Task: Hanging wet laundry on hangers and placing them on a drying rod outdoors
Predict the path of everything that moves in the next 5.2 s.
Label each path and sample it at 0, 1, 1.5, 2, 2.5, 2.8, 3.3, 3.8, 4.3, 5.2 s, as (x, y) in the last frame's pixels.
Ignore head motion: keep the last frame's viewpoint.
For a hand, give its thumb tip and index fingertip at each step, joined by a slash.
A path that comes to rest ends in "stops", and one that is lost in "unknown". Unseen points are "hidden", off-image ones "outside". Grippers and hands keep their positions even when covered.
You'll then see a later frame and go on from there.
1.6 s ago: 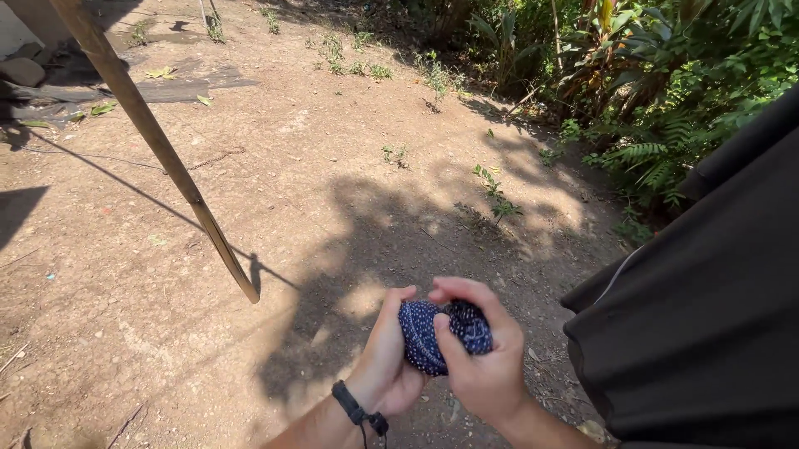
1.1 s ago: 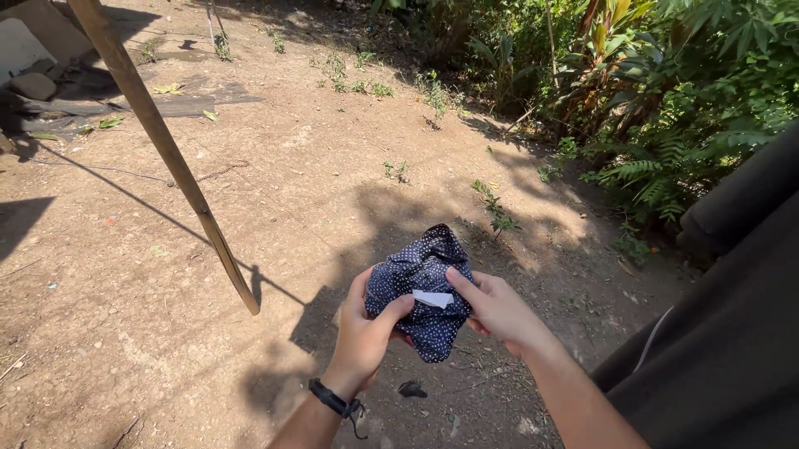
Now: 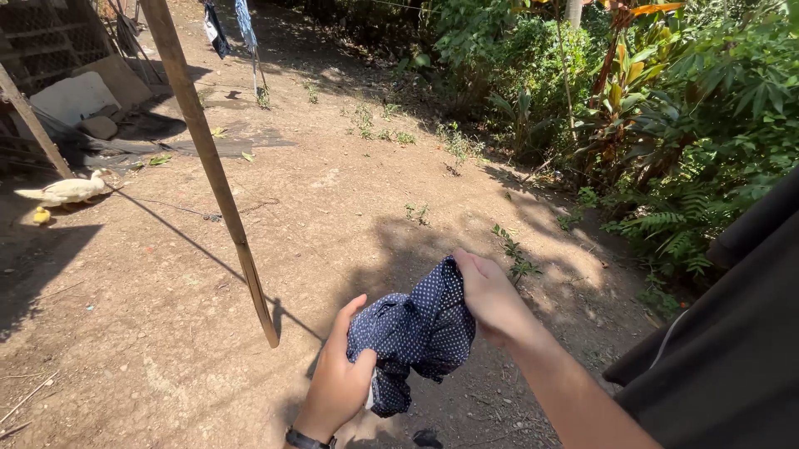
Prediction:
navy polka-dot blouse: (415, 331) (442, 319) (388, 314) (459, 321) (395, 268) (371, 259) (320, 206) (279, 175) (283, 161) (382, 261)
green plastic hanger: hidden hidden hidden outside outside outside outside outside outside (482, 159)
left hand: (364, 352)/(365, 298) (438, 201)/(450, 217) (339, 217)/(324, 233) (375, 265)/(379, 232) (343, 192)/(352, 193) (259, 156)/(264, 164) (335, 107)/(325, 113) (260, 114)/(270, 114) (264, 93)/(268, 99) (381, 170)/(389, 167)
right hand: (456, 252)/(454, 283) (540, 272)/(492, 224) (457, 252)/(443, 244) (455, 248)/(459, 207) (502, 224)/(479, 208) (495, 231)/(444, 233) outside outside outside (563, 206)/(560, 231)

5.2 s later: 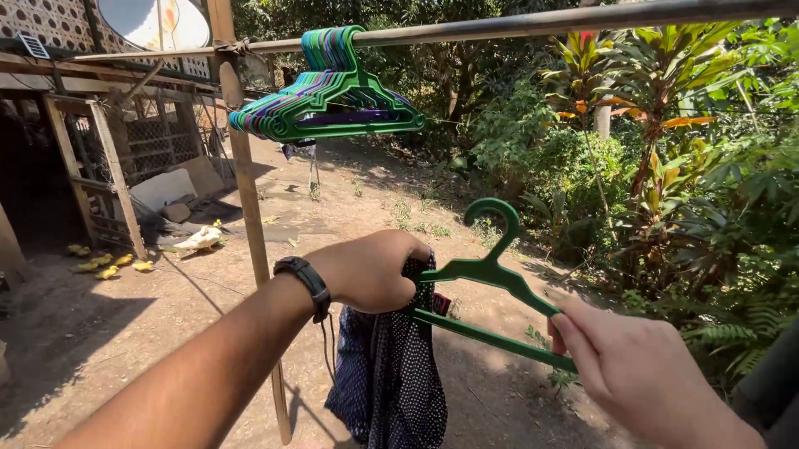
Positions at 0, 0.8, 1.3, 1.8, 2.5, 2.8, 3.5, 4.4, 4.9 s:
navy polka-dot blouse: (390, 368) (390, 422) outside (472, 439) (533, 431) (604, 411) outside outside outside
green plastic hanger: (487, 277) (448, 303) (460, 349) (469, 329) (584, 333) (674, 281) outside outside hidden
left hand: (395, 285)/(401, 284) (407, 298)/(392, 310) (421, 347)/(419, 349) (427, 330)/(439, 319) (433, 264)/(451, 271) (484, 267)/(495, 268) outside (585, 366)/(584, 319) outside
right hand: (563, 326)/(564, 349) outside (504, 426)/(524, 416) (637, 410)/outside (719, 410)/outside outside outside (594, 387)/(603, 363) outside

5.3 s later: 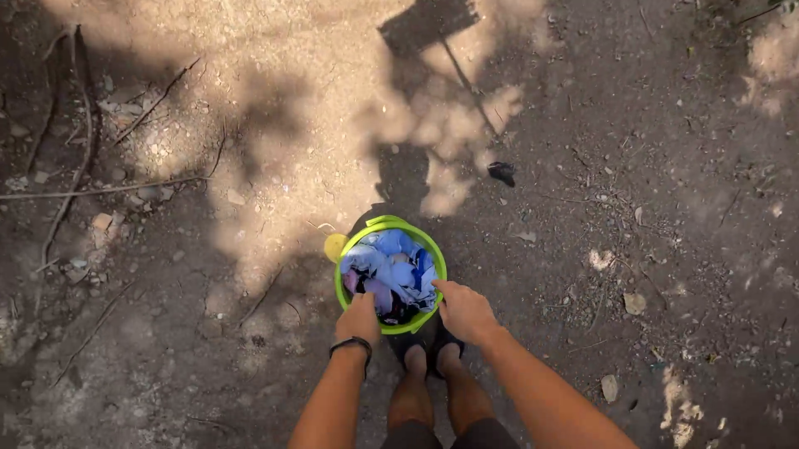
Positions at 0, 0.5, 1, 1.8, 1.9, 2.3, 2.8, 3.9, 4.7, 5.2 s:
light blue sleeveless jersey: (360, 262) (360, 262) (394, 301) (393, 440) outside hidden hidden hidden hidden hidden
left hand: (371, 315)/(373, 298) (362, 270)/(357, 264) (384, 327)/(384, 322) (152, 324)/(132, 301) (203, 285)/(193, 245) unknown
right hand: (442, 302)/(434, 282) (439, 325)/(431, 311) (426, 331)/(411, 286) outside/(623, 358) outside unknown

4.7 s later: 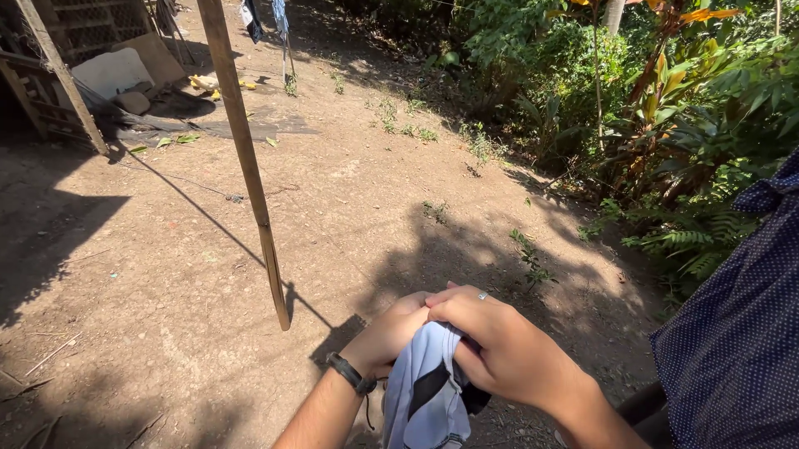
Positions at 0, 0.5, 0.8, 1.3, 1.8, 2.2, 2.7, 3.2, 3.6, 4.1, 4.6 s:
light blue sleeveless jersey: (427, 387) (452, 362) (429, 362) (472, 346) (444, 349) (453, 332) (429, 332) (432, 319) (414, 276) (348, 200) (316, 191)
left hand: (451, 302)/(463, 315) (413, 302)/(419, 295) (442, 326)/(409, 282) (415, 327)/(455, 277) (458, 276)/(480, 253) (436, 241)/(435, 213) (353, 263)/(381, 248) (353, 253)/(375, 253) (361, 222)/(370, 224) (337, 171)/(327, 184) (301, 180)/(294, 181)
right hand: (454, 337)/(429, 321) (454, 301)/(459, 293) (454, 320)/(459, 309) (488, 271)/(465, 265) (495, 269)/(499, 266) (502, 274)/(492, 279) (518, 260)/(476, 226) (504, 238)/(483, 213) (473, 237)/(465, 222) outside outside

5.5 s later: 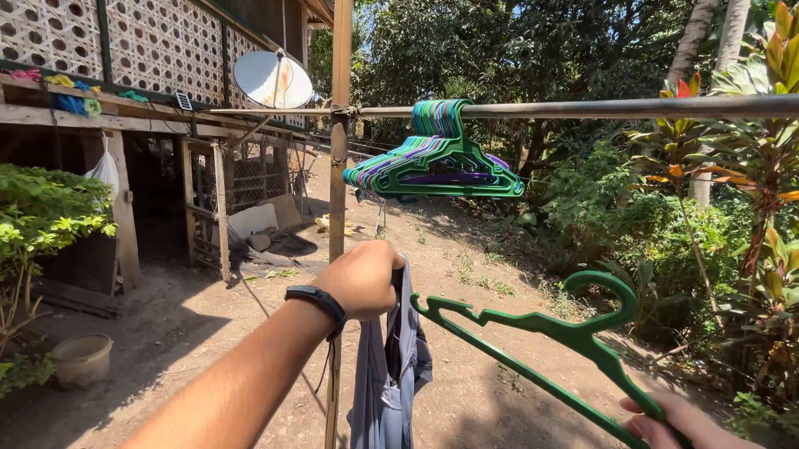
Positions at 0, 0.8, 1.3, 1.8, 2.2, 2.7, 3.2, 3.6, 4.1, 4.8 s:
light blue sleeveless jersey: (390, 368) outside outside outside outside outside outside outside outside outside
green plastic hanger: (568, 339) (495, 318) (410, 323) (366, 337) (357, 348) (425, 359) (474, 338) (475, 327) (469, 328) (491, 358)
left hand: (374, 289)/(379, 291) (459, 337)/(419, 350) (361, 340)/(312, 352) (320, 350)/(272, 360) (310, 355)/(261, 360) (383, 372)/(375, 375) (433, 317)/(417, 336) (451, 341)/(439, 344) (444, 344)/(435, 347) (458, 371)/(445, 375)
right hand: (636, 417)/(619, 402) outside outside outside outside (489, 439)/(473, 376) (539, 390)/(537, 392) (605, 361)/(599, 369) (620, 367)/(616, 348) (604, 401)/(588, 396)

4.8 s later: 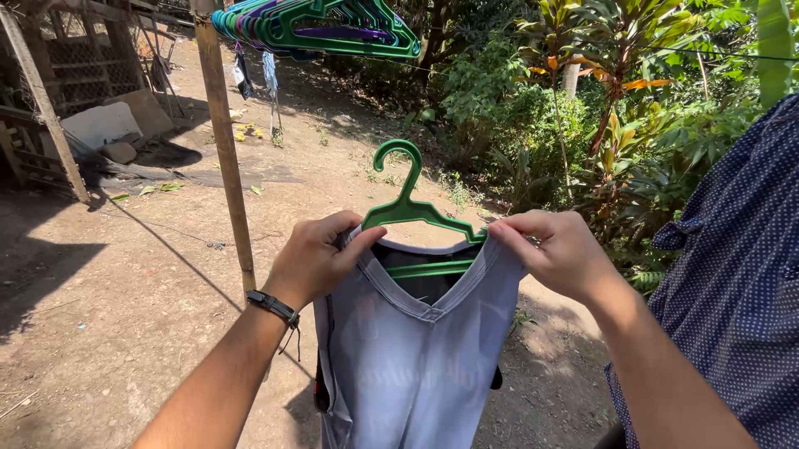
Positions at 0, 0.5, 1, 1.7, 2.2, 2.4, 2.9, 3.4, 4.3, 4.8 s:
navy polka-dot blouse: (730, 287) (730, 287) (730, 287) (730, 287) (730, 287) (730, 287) outside outside hidden hidden
light blue sleeveless jersey: (412, 349) (423, 345) (473, 321) (608, 214) (682, 251) (646, 257) outside outside hidden hidden
green plastic hanger: (406, 215) (418, 203) (488, 174) outside (749, 2) (706, 24) outside outside hidden hidden
left hand: (377, 229)/(365, 237) (385, 216)/(379, 225) (383, 205)/(394, 196) (595, 122)/(600, 105) outside/(731, 47) (725, 49)/(671, 53) outside outside unknown
right hand: (500, 231)/(488, 230) (508, 252)/(490, 249) (574, 234)/(553, 241) (766, 43)/(766, 82) outside outside outside outside unknown

